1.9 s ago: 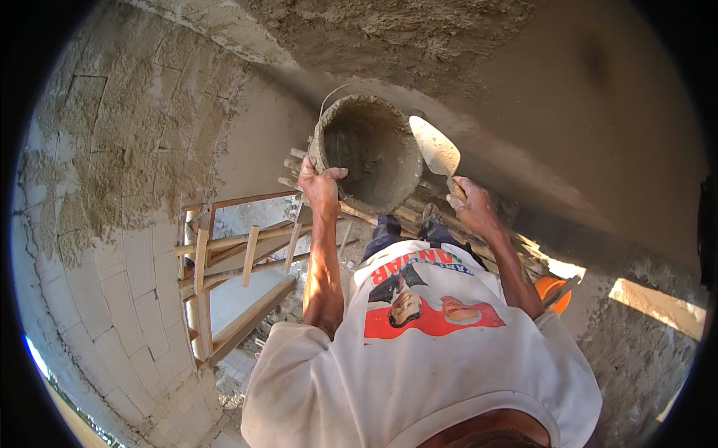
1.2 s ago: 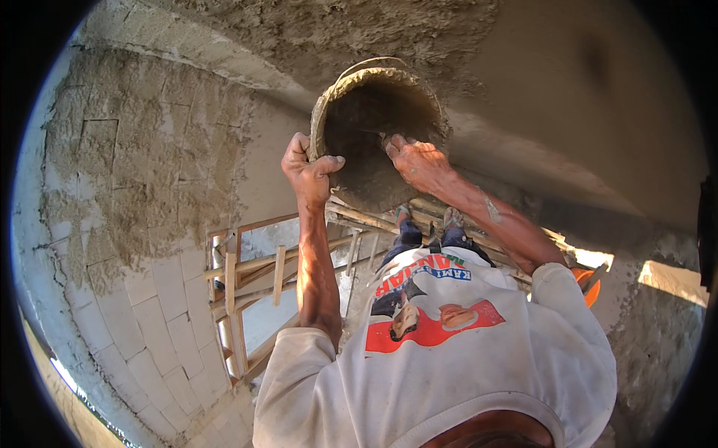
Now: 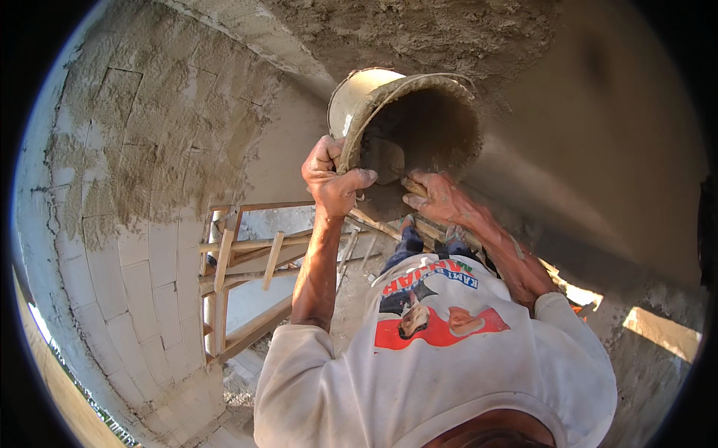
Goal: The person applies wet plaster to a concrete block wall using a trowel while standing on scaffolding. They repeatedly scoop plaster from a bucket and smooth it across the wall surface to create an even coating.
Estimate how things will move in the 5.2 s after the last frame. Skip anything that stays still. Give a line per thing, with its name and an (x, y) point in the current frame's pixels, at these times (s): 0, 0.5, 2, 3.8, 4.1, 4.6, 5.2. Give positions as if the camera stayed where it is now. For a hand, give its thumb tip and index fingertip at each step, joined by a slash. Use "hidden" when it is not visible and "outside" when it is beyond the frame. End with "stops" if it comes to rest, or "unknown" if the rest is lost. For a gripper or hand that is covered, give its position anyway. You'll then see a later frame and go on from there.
pointed steel trowel with wooden handle: (389, 166) (362, 137) (489, 177) (501, 219) (512, 239) (480, 289) (468, 294)
pale plaster bucket with wire handle: (404, 140) (362, 154) (398, 284) hidden hidden hidden hidden
left hand: (369, 172)/(347, 165) (334, 180)/(323, 191) (405, 297)/(406, 304) (391, 261)/(396, 262) (408, 243)/(402, 248) (394, 198)/(394, 201) (394, 237)/(387, 222)
right hand: (410, 198)/(407, 181) (409, 172)/(423, 153) (507, 187)/(510, 181) (513, 237)/(512, 237) (511, 263)/(512, 264) (462, 318)/(465, 318) (468, 310)/(462, 309)

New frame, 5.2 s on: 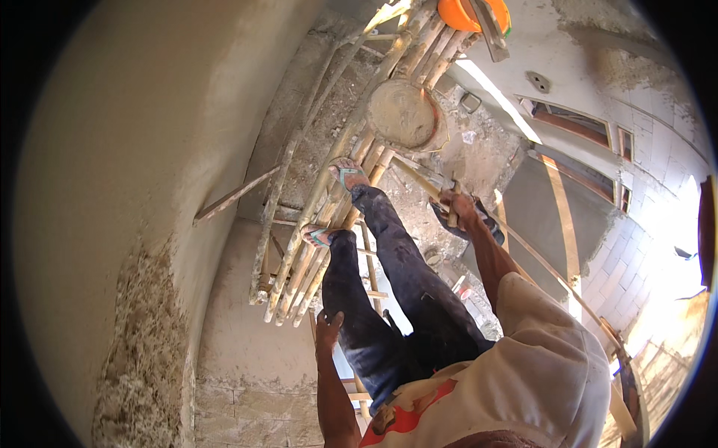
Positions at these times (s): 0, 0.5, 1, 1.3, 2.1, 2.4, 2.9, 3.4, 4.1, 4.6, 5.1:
pointed steel trowel with wooden handle: (420, 181) (430, 153) (415, 101) (358, 153) (274, 313) (298, 333) (275, 281) (300, 278) (274, 381) outside (198, 361)
reddish plaster bucket with yellow handle: (405, 114) (405, 114) (390, 120) (340, 174) (296, 299) stops
left hand: (341, 315)/(324, 309) (360, 322)/(333, 314) (373, 313)/(350, 316) (384, 306)/(367, 313) (379, 305)/(374, 307) (370, 299)/(369, 299) (353, 298)/(358, 298) (360, 288)/(368, 289) (352, 304)/(361, 302) (354, 323)/(360, 318) (352, 325)/(361, 315)
right hand: (444, 190)/(440, 192) (454, 125)/(450, 133) (406, 110)/(396, 112) (364, 184)/(368, 179) (297, 318)/(298, 312) (316, 334)/(311, 324) (280, 278)/(271, 271) (311, 280)/(304, 271) (272, 379)/(261, 373) outside (204, 364)/(214, 358)

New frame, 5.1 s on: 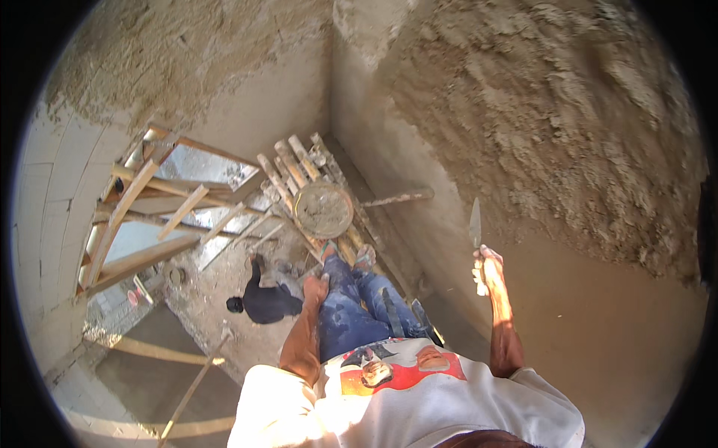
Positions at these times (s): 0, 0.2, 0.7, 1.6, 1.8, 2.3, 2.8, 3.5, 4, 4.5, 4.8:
pointed steel trowel with wooden handle: (476, 227) (401, 247) (335, 208) (358, 188) (334, 119) hidden (445, 273) (340, 208) (327, 215) (348, 164) hidden
left hand: (325, 275)/(318, 281) (345, 279)/(330, 274) (357, 295)/(334, 289) (348, 288)/(325, 283) (321, 270)/(302, 263) (281, 263)/(276, 263) (318, 271)/(313, 272) (350, 299)/(327, 290) (350, 295)/(327, 287) (338, 275)/(314, 270) (313, 251)/(296, 246)
right hand: (480, 244)/(475, 253) (408, 264)/(410, 267) (350, 219)/(352, 215) (380, 209)/(388, 203) (377, 159)/(390, 146) unknown

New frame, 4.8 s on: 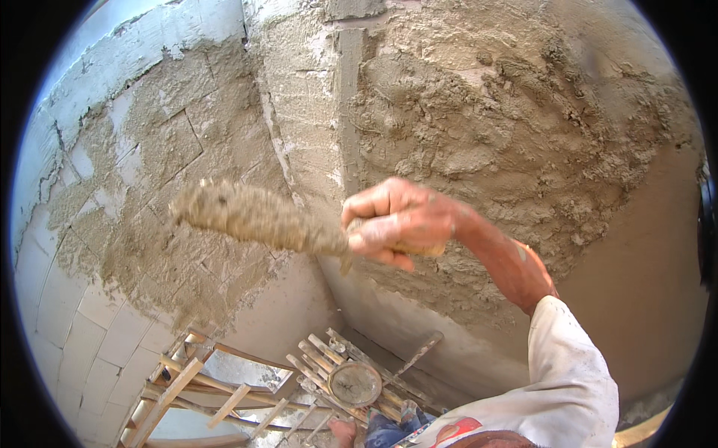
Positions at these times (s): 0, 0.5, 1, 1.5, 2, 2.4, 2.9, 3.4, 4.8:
pointed steel trowel with wooden handle: (275, 222) (527, 249) (433, 403) (365, 381) (361, 384) (347, 349) (472, 68) (490, 400) (359, 383)
left hand: (355, 417)/(340, 417) (361, 427)/(355, 430) (394, 430)/(380, 429) (401, 440)/(381, 443) (396, 437)/(376, 440) (382, 430)/(362, 431) (348, 416)/(337, 415) (365, 433)/(359, 438) (393, 438)/(374, 438)
right hand: (356, 241)/(361, 249) (536, 276)/(530, 291) (443, 411)/(447, 411) (375, 386)/(377, 385) (373, 389)/(378, 384) (378, 357)/(383, 348) (514, 141)/(506, 156) (491, 410)/(489, 415) (373, 388)/(377, 383)

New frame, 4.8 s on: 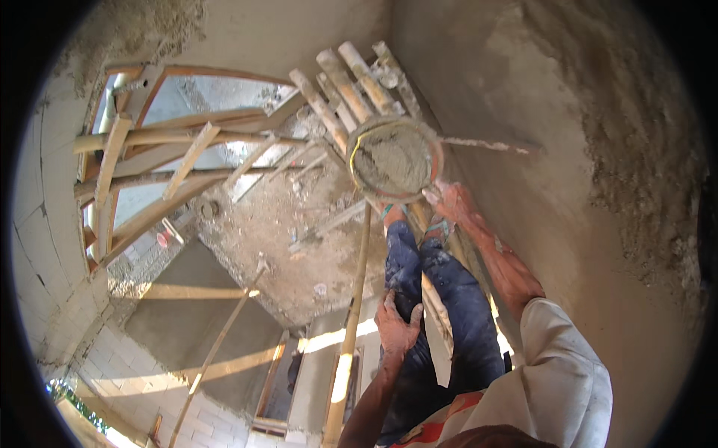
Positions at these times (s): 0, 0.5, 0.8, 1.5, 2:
pointed steel trowel with wooden handle: (404, 170) hidden hidden (521, 357) (462, 220)
left hand: (421, 307)/(392, 290) (413, 252)/(386, 237) (369, 244)/(348, 234) (379, 279)/(366, 276) (427, 307)/(403, 289)

